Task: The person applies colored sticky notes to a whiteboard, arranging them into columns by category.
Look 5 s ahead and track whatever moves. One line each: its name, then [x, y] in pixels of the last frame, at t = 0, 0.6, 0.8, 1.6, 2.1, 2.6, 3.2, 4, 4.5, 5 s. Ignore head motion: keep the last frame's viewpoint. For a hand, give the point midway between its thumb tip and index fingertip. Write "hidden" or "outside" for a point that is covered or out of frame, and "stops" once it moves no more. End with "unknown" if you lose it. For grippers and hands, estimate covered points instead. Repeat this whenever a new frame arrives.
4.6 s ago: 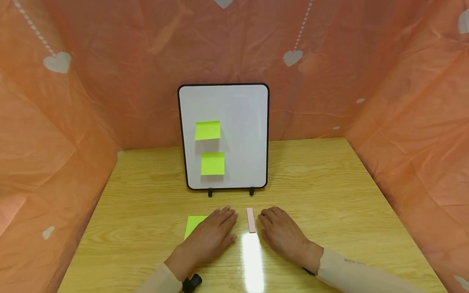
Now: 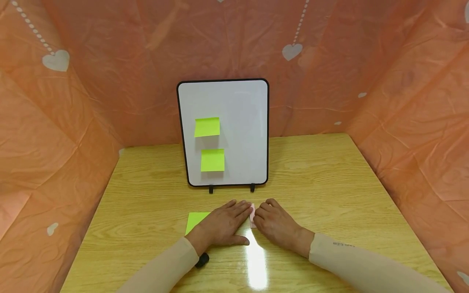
right hand: [253, 223] [253, 225] [252, 224] [252, 225] [252, 223] [253, 215] [252, 216] [253, 215] stops

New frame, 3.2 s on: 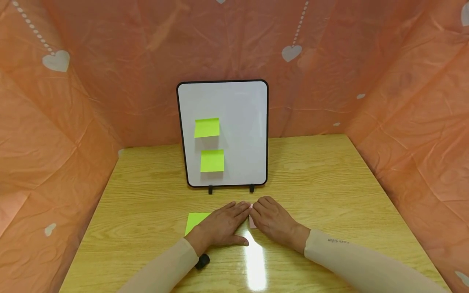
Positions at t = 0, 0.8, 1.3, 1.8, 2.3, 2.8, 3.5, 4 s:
narrow pink sticky note: [251, 218] [251, 215] [250, 211] [250, 210] [250, 206] [250, 205] [250, 202] [253, 167]
left hand: [248, 226] [245, 226] [245, 236] [249, 240] unknown
right hand: [252, 216] [253, 215] [251, 213] [252, 212] [253, 202] [252, 202] [253, 198] [254, 170]

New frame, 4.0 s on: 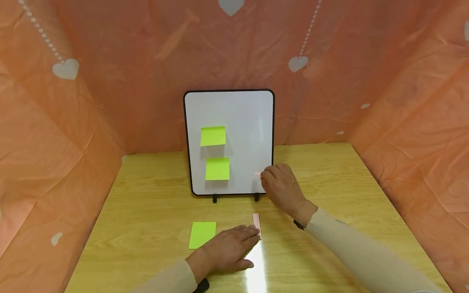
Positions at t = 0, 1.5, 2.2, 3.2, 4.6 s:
narrow pink sticky note: [259, 175] [252, 132] [252, 132] [252, 134] [252, 136]
right hand: [260, 178] [253, 134] [252, 135] [250, 140] [249, 149]

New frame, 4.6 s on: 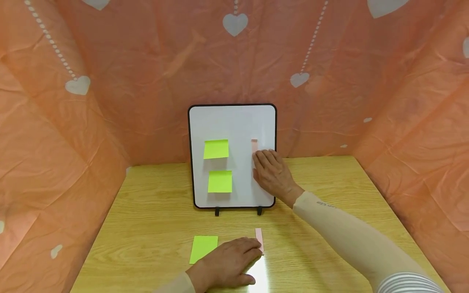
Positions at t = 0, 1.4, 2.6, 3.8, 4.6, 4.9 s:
left hand: [256, 265] [249, 153] [249, 151] [250, 153] [249, 152] [246, 152]

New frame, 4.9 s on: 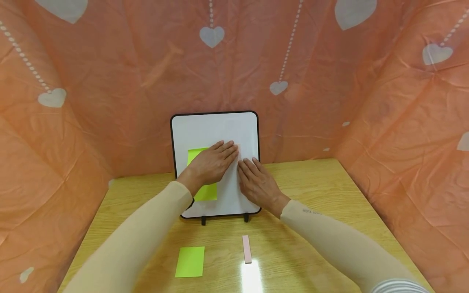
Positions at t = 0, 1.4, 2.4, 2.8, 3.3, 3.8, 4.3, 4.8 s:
left hand: [230, 159] [230, 157] [230, 190] [233, 219] [236, 241] [239, 247] stops

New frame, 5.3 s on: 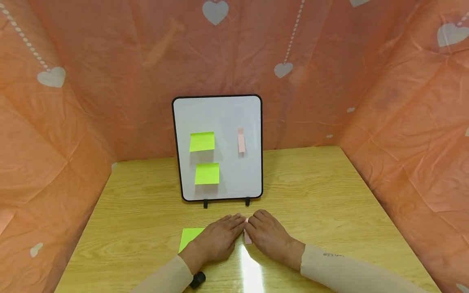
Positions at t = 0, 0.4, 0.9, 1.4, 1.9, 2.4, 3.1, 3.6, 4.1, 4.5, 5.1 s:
narrow pink sticky note: [247, 232] [247, 231] [245, 228] [245, 225] [245, 223] [247, 219] [247, 195] [244, 175] [242, 170] stops
left hand: [239, 231] [239, 230] [233, 234] [240, 247] [244, 253] [244, 256] stops
right hand: [246, 230] [247, 229] [248, 228] [246, 227] [247, 223] [247, 214] [250, 200] [247, 177] [243, 172] stops

